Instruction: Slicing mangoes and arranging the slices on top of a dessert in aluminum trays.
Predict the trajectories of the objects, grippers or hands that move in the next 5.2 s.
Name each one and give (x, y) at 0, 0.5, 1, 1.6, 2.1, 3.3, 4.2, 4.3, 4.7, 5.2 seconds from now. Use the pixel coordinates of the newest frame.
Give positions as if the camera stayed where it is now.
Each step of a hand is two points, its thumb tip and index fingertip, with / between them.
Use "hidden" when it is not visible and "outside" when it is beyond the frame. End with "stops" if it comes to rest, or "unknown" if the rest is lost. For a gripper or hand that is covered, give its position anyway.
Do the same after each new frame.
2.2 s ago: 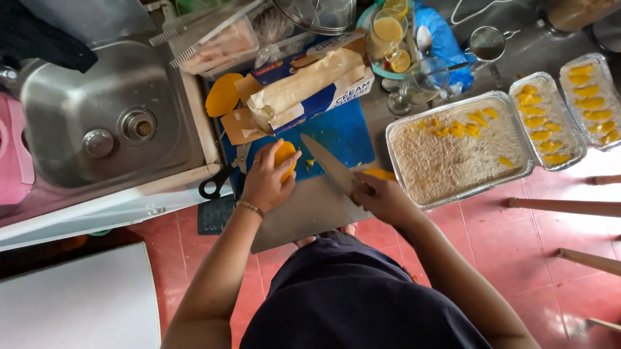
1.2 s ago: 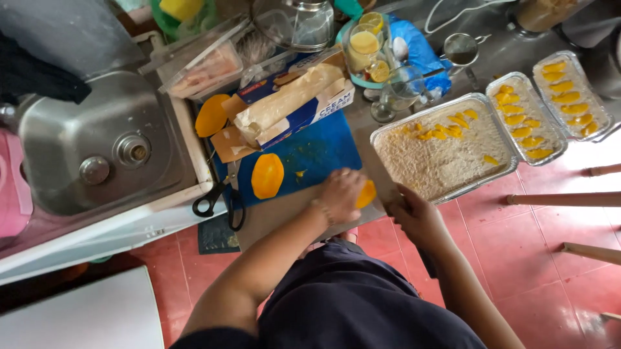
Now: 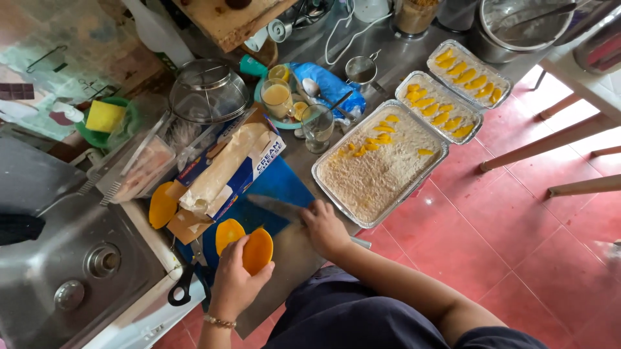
large kitchen knife: (296, 214) (290, 204) (307, 268) stops
mango cheek with skin: (257, 251) (252, 262) (199, 274) (205, 250) (121, 285) outside outside (121, 342) (135, 334) (130, 328)
clear stemmed glass: (317, 127) (317, 127) (319, 128) (320, 128) (295, 170) (289, 223) (289, 217) (288, 217) (282, 209) (272, 209)
left hand: (273, 264)/(250, 235) (272, 268)/(251, 239) (244, 255)/(240, 233) (224, 238)/(244, 223) (185, 213)/(197, 192) (198, 230)/(203, 193) (211, 214)/(232, 201) (212, 212)/(233, 199) (209, 209)/(238, 197) (195, 210)/(225, 199)
right hand: (302, 226)/(299, 212) (297, 217)/(291, 199) (303, 151)/(328, 122) (298, 141)/(323, 112) (268, 221)/(276, 159) (261, 265)/(261, 226) (264, 255)/(265, 215) (261, 256)/(262, 213) (255, 264)/(257, 208) (250, 258)/(245, 207)

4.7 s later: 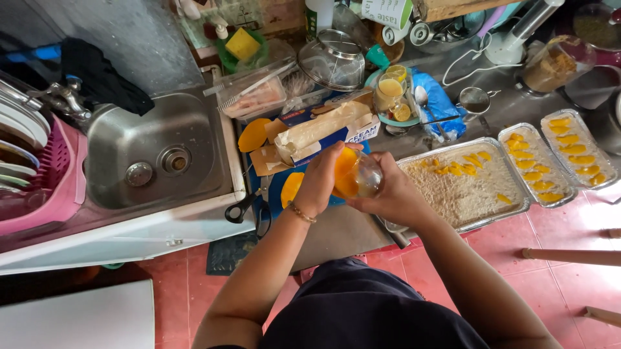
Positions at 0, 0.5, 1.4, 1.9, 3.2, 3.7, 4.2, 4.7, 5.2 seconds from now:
mango cheek with skin: (344, 172) (333, 167) (329, 164) (327, 166) (336, 159) (340, 153) (336, 160) stops
clear stemmed glass: (366, 180) (353, 178) (349, 175) (348, 173) (354, 180) (356, 169) stops
left hand: (341, 139)/(357, 145) (324, 136)/(343, 142) (315, 129)/(339, 136) (324, 137)/(335, 144) (310, 136)/(332, 135) (331, 145)/(335, 135) (334, 145)/(338, 145) stops
right hand: (345, 206)/(363, 163) (336, 202)/(351, 158) (336, 204)/(348, 161) (329, 191)/(345, 160) (349, 161)/(336, 168) (342, 175)/(349, 151) (337, 183)/(345, 154) stops

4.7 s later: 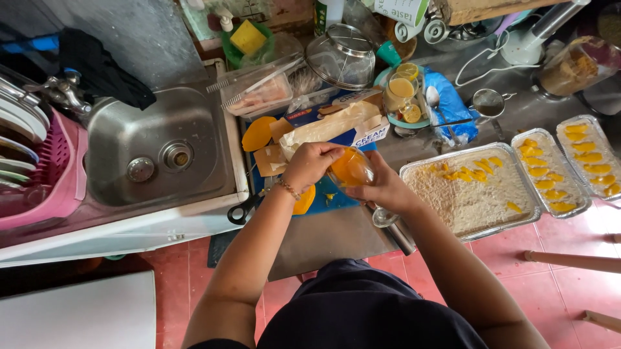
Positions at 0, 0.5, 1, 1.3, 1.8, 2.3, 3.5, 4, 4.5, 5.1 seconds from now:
mango cheek with skin: (345, 167) (346, 167) (347, 168) (346, 166) (346, 172) (348, 169) (344, 171) (341, 174) (340, 183) (342, 176)
left hand: (344, 149)/(346, 149) (347, 151)/(344, 150) (347, 149)/(347, 150) (345, 151)/(347, 149) (345, 158)/(343, 156) (345, 155)/(344, 154) (342, 157)/(345, 153) (339, 167)/(345, 156) (338, 171)/(334, 171) (337, 165)/(333, 165)
right hand: (346, 195)/(351, 158) (348, 195)/(353, 158) (344, 199)/(356, 160) (346, 199)/(356, 163) (349, 201)/(357, 165) (352, 195)/(361, 161) (354, 206)/(363, 168) (355, 202)/(358, 168) (350, 211)/(358, 172) (350, 209)/(360, 170)

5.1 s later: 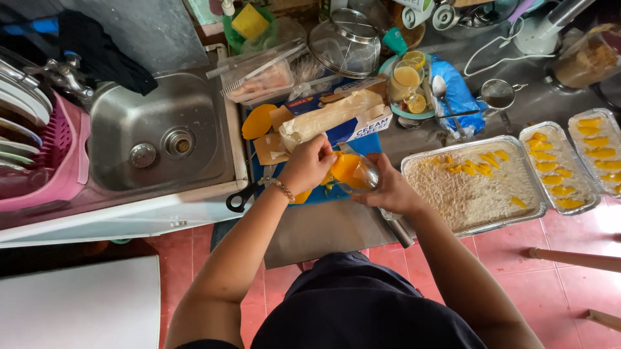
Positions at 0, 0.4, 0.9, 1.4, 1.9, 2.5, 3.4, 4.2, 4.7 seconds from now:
mango cheek with skin: (341, 168) (339, 164) (335, 165) (335, 165) (334, 160) (342, 153) (302, 144) (331, 147) (326, 141)
clear stemmed glass: (363, 177) (361, 177) (355, 175) (357, 175) (345, 175) (355, 166) (347, 166) (354, 166) (353, 165)
left hand: (336, 156)/(331, 156) (334, 152)/(326, 152) (325, 159)/(331, 154) (335, 153)/(334, 153) (334, 151)/(331, 149) (344, 143)/(342, 139) (296, 140)/(290, 131) (326, 144)/(311, 150) (326, 128)/(339, 119)
right hand: (347, 201)/(359, 161) (340, 200)/(353, 160) (340, 199)/(352, 160) (346, 200)/(359, 161) (334, 198)/(352, 161) (343, 177)/(376, 137) (332, 188)/(350, 146) (342, 180)/(351, 133) (331, 179)/(339, 140)

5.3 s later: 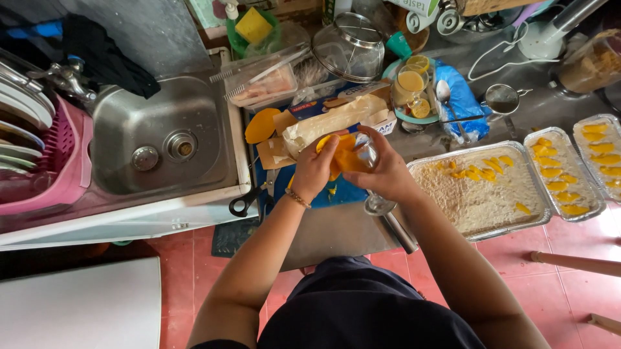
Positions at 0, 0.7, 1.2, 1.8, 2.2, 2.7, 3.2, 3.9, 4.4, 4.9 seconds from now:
clear stemmed glass: (362, 164) (357, 168) (360, 169) (355, 171) (350, 173) (348, 171) (345, 173) (361, 173) (361, 171) (359, 168)
left hand: (340, 135)/(347, 130) (350, 140)/(343, 151) (332, 134)/(326, 139) (334, 145)/(340, 140) (341, 142)/(346, 146) (342, 136)/(340, 135) (344, 141)/(351, 145) (333, 137)/(338, 144) (336, 136)/(331, 137) (339, 146)/(343, 153)
right hand: (341, 180)/(358, 128) (337, 190)/(352, 136) (347, 194)/(356, 141) (347, 193)/(351, 143) (344, 195)/(348, 148) (341, 193)/(346, 145) (340, 194)/(343, 150) (345, 199)/(358, 149) (348, 195)/(360, 148) (346, 187)/(361, 143)

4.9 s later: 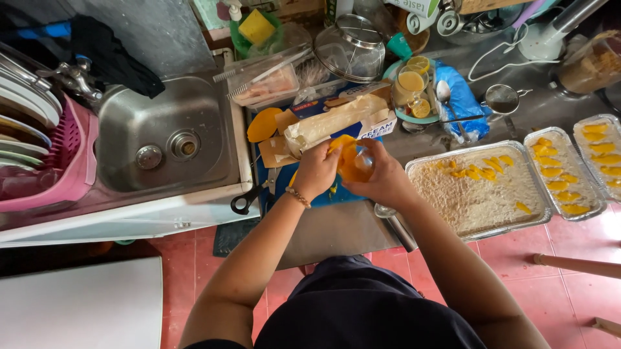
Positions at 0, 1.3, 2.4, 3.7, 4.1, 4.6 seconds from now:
mango cheek with skin: (341, 147) (340, 156) (335, 164) (337, 151) (340, 150) (327, 144)
left hand: (338, 144)/(342, 151) (345, 146)/(348, 153) (338, 130)/(353, 150) (337, 135)/(343, 129) (334, 138)/(345, 131) (322, 132)/(320, 131)
right hand: (345, 185)/(360, 141) (343, 191)/(356, 143) (338, 193)/(350, 145) (343, 193)/(357, 146) (340, 188)/(362, 144) (348, 190)/(371, 149)

